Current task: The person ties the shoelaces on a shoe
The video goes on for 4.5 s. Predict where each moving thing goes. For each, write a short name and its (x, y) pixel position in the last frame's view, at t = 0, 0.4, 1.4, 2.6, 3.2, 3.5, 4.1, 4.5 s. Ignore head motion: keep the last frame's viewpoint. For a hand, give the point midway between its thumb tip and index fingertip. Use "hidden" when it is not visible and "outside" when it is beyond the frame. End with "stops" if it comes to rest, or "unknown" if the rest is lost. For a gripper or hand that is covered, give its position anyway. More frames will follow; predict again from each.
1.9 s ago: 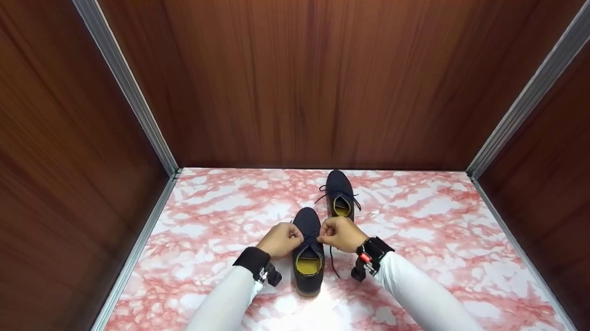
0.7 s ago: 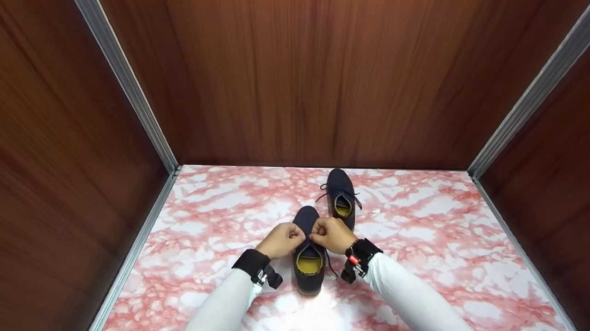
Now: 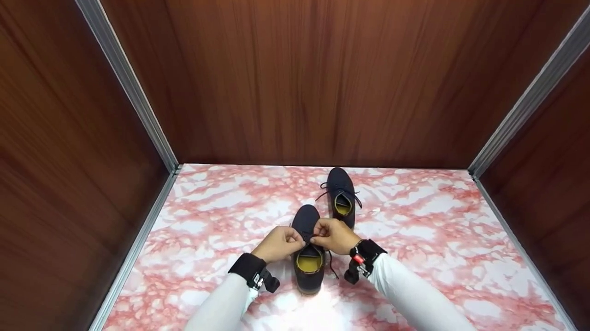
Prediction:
left hand: (308, 241) (305, 238) (308, 231) (306, 233) (302, 230) (294, 226) (291, 231) (299, 235)
right hand: (319, 236) (321, 236) (319, 236) (323, 242) (324, 235) (330, 228) (340, 235) (335, 235)

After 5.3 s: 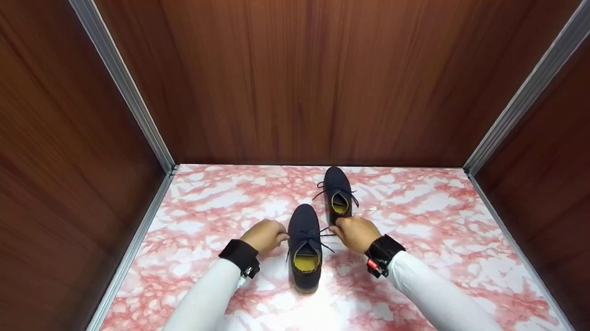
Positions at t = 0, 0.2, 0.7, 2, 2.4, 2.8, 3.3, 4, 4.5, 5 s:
left hand: (291, 236) (290, 235) (285, 239) (284, 244) (286, 243) (288, 242) (289, 241) (287, 243) (298, 251) (300, 251)
right hand: (340, 229) (341, 228) (346, 231) (349, 241) (348, 240) (348, 240) (347, 241) (346, 244) (325, 254) (319, 253)

